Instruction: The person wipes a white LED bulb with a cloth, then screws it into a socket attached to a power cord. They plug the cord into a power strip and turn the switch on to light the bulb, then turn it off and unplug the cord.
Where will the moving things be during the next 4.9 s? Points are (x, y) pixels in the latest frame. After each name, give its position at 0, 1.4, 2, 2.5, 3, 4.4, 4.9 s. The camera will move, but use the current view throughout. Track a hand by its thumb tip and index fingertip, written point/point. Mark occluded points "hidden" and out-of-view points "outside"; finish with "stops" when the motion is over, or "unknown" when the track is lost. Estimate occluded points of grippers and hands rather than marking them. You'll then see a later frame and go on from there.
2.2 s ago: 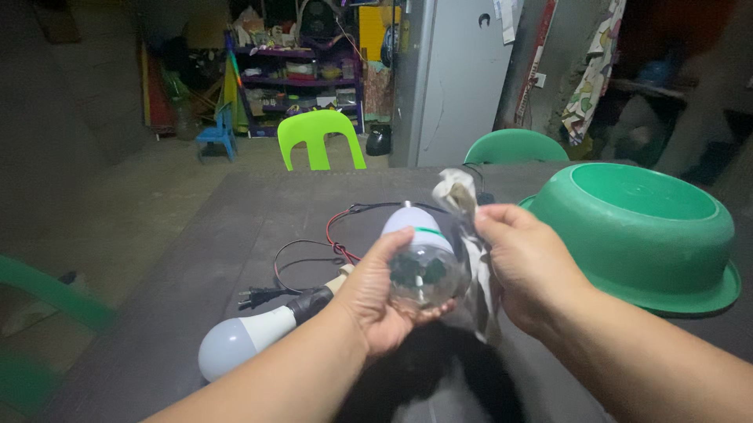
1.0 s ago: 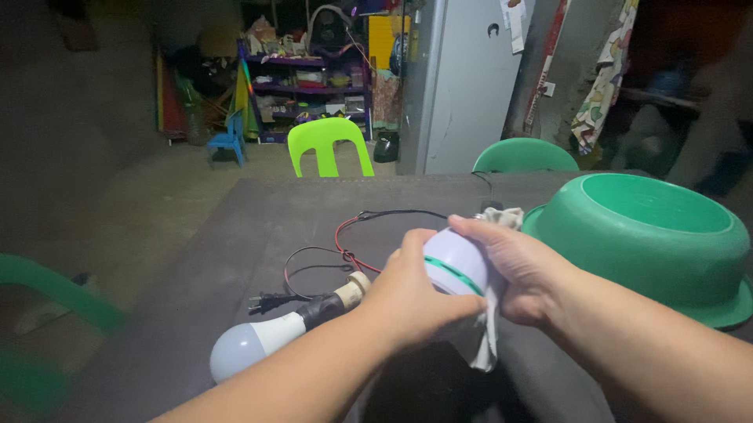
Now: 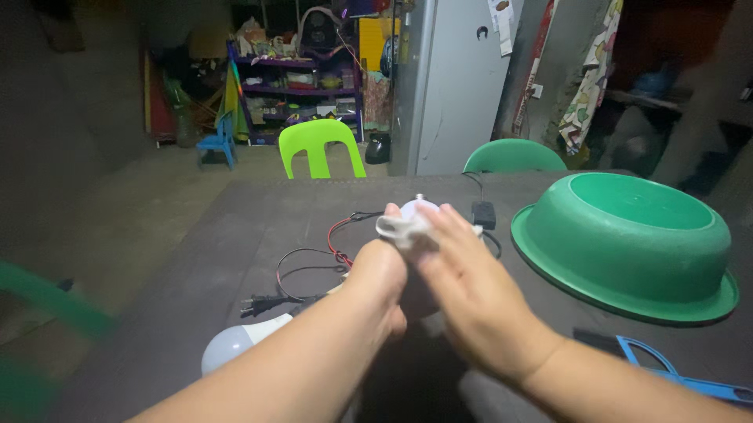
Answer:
disco bulb with green stripe and clear dome: (418, 241) (415, 273) (438, 270) (436, 254) (425, 265) (428, 291) (441, 275)
white cloth: (406, 231) (401, 236) (468, 246) (490, 289) (505, 256) (477, 236) (500, 247)
left hand: (394, 205)/(420, 228) (391, 196)/(437, 224) (434, 223)/(437, 248) (459, 283)/(418, 232) (414, 194)/(461, 254) (426, 232)/(450, 263) (423, 198)/(433, 247)
right hand: (432, 254)/(414, 215) (417, 237)/(402, 206) (458, 201)/(434, 227) (443, 210)/(444, 240) (460, 182)/(448, 189) (446, 186)/(441, 213) (472, 187)/(460, 213)

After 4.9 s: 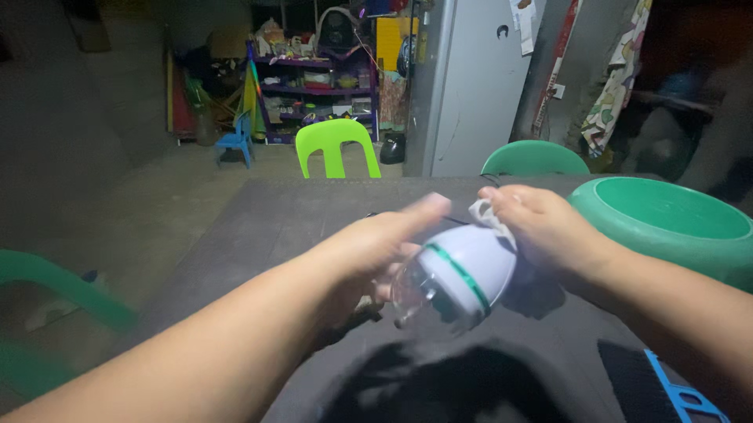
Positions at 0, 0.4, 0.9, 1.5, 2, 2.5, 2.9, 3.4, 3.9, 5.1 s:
disco bulb with green stripe and clear dome: (455, 280) (454, 279) (466, 288) (454, 277) (437, 274) (439, 299) (457, 315) (431, 289) (425, 290) (427, 236)
white cloth: (515, 253) (509, 249) (515, 254) (462, 211) (501, 218) (448, 260) (462, 232) (479, 230) (478, 272) (478, 263)
left hand: (439, 201)/(448, 251) (449, 221)/(470, 268) (459, 229)/(462, 264) (427, 213)/(470, 248) (407, 215)/(460, 247) (420, 229)/(464, 263) (417, 256)/(474, 296) (383, 233)/(453, 274) (377, 248)/(441, 269) (384, 229)/(445, 234)
right hand: (488, 192)/(475, 218) (482, 190)/(474, 214) (475, 194)/(473, 223) (464, 189)/(446, 202) (547, 166)/(504, 177) (447, 226)/(427, 240) (460, 211)/(449, 231) (499, 202)/(471, 207) (475, 240)/(446, 249) (474, 269)/(467, 226)

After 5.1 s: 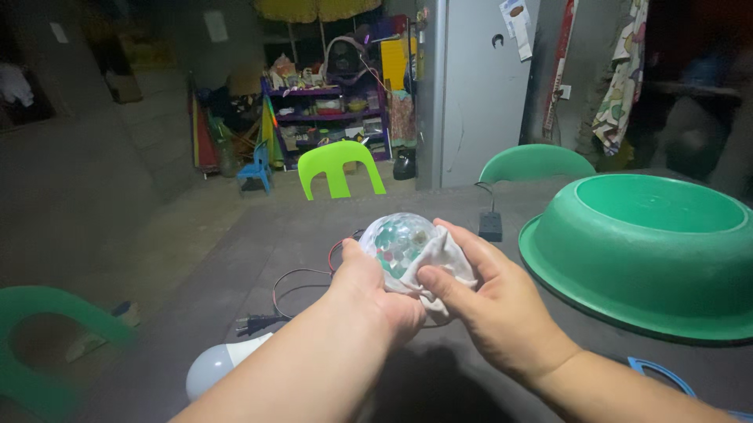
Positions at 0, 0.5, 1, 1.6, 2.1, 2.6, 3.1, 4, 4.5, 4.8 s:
disco bulb with green stripe and clear dome: (398, 247) (388, 258) (420, 278) (428, 328) (435, 346) (407, 363) (450, 346) (543, 319) (592, 320) (577, 320)
white cloth: (438, 270) (411, 259) (439, 234) (420, 250) (453, 258) (522, 359) (558, 320) (504, 281) (520, 299) (516, 302)
left hand: (354, 243)/(415, 243) (360, 225)/(402, 248) (393, 235)/(436, 257) (436, 277)/(450, 285) (412, 284)/(460, 335) (404, 311)/(422, 345) (451, 292)/(465, 328) (534, 279)/(548, 300) (534, 345)/(516, 316) (546, 362)/(516, 335)
right hand: (430, 276)/(429, 234) (416, 231)/(395, 227) (432, 219)/(403, 235) (426, 230)/(414, 228) (452, 235)/(440, 242) (524, 310)/(523, 314) (580, 288)/(558, 296) (535, 297)/(530, 292) (578, 318)/(579, 291) (558, 310)/(564, 299)

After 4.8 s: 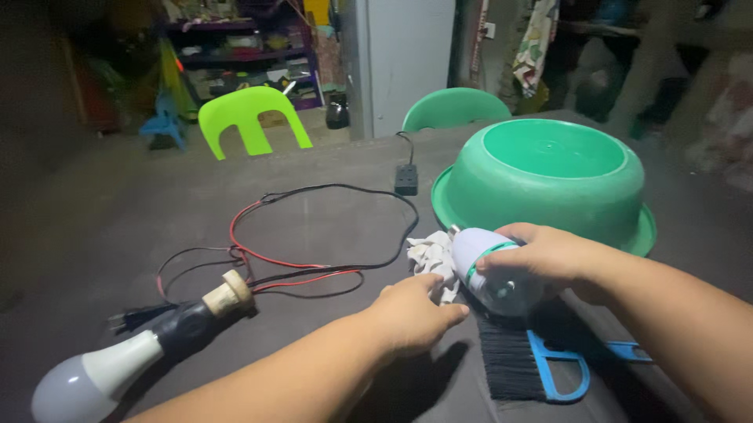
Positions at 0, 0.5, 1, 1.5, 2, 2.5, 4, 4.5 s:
disco bulb with green stripe and clear dome: (494, 270) (479, 271) (377, 289) stops
white cloth: (433, 261) (392, 283) stops
white LED bulb in socket: (139, 352) (139, 352) (158, 324) (55, 298) outside (98, 326) (213, 310) (252, 281)
red and black power cord with plug: (133, 318) (133, 318) (133, 318) (260, 286) (247, 310) (242, 198) (309, 184) (344, 188)
left hand: (463, 314)/(439, 288) (330, 287)/(310, 261) (195, 348)/(179, 329) (154, 300)/(134, 282) (106, 321)/(85, 301) (179, 341)/(184, 302) (262, 317)/(241, 304) (294, 306)/(282, 283)
right hand: (477, 262)/(485, 248) (450, 247)/(474, 209) (288, 279)/(305, 270) (301, 269)/(298, 270) (271, 305)/(280, 298) (334, 187)/(332, 189) (387, 175)/(378, 189) (388, 211)/(379, 218)

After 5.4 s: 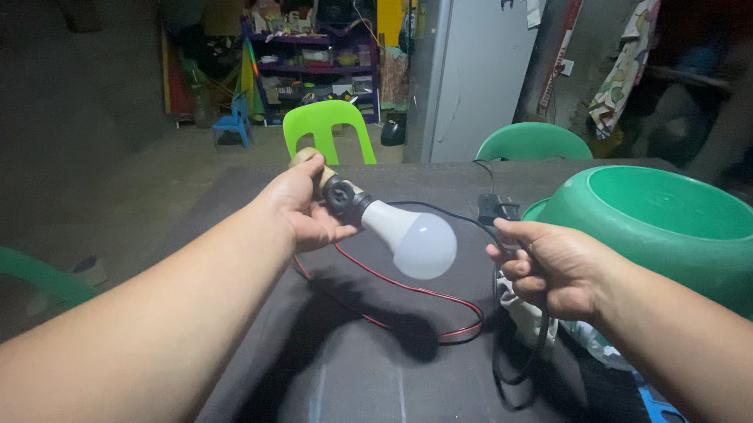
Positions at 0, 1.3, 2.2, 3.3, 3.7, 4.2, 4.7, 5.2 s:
white LED bulb in socket: (376, 219) (375, 232) (370, 265) (379, 266) (371, 269) stops
red and black power cord with plug: (507, 223) (506, 211) (492, 219) (493, 209) (489, 213) (491, 207) (509, 206) (514, 192)
left hand: (317, 155)/(340, 173) (333, 213)/(345, 224) (329, 250)/(336, 268) (362, 291)/(353, 250) (396, 327)/(399, 284) (406, 343)/(409, 302) (420, 366)/(421, 330) (404, 381)/(406, 345)
right hand: (497, 224)/(500, 237) (486, 210)/(485, 232) (505, 234)/(487, 249) (498, 215)/(510, 216) (498, 214)/(509, 215) (504, 212)/(507, 203) (519, 196)/(523, 189) (525, 187)/(529, 184)

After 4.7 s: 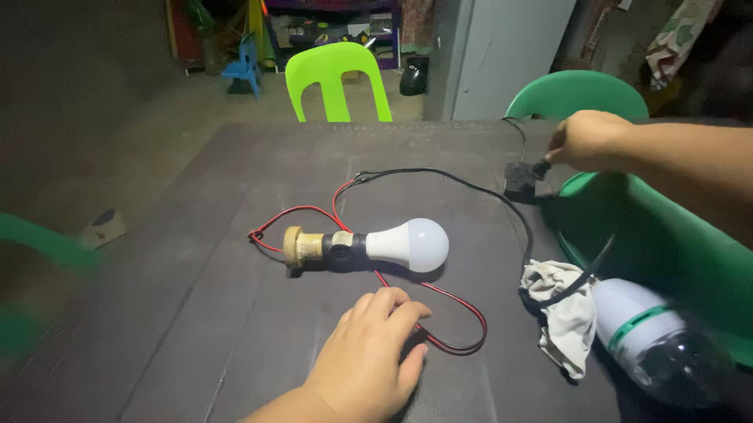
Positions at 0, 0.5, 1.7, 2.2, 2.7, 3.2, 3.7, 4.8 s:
red and black power cord with plug: (537, 172) (544, 154) (475, 162) (481, 170) (476, 174) (471, 178) (467, 179) (461, 182)
small black power strip: (519, 183) (519, 183) (465, 183) (472, 187) (465, 192) (458, 197) stops
left hand: (420, 357)/(424, 317) (402, 372)/(406, 333) (399, 362)/(400, 325) (376, 361)/(375, 325) (372, 365)/(355, 351) (369, 365)/(368, 329) (363, 357)/(364, 322) (393, 329)/(391, 298)
right hand: (550, 160)/(555, 151) (557, 149)/(563, 145) (486, 150)/(493, 144) (486, 157)/(487, 149) (483, 160)/(483, 155) (475, 164)/(478, 159) (471, 162)/(477, 161) (469, 167)/(470, 162)

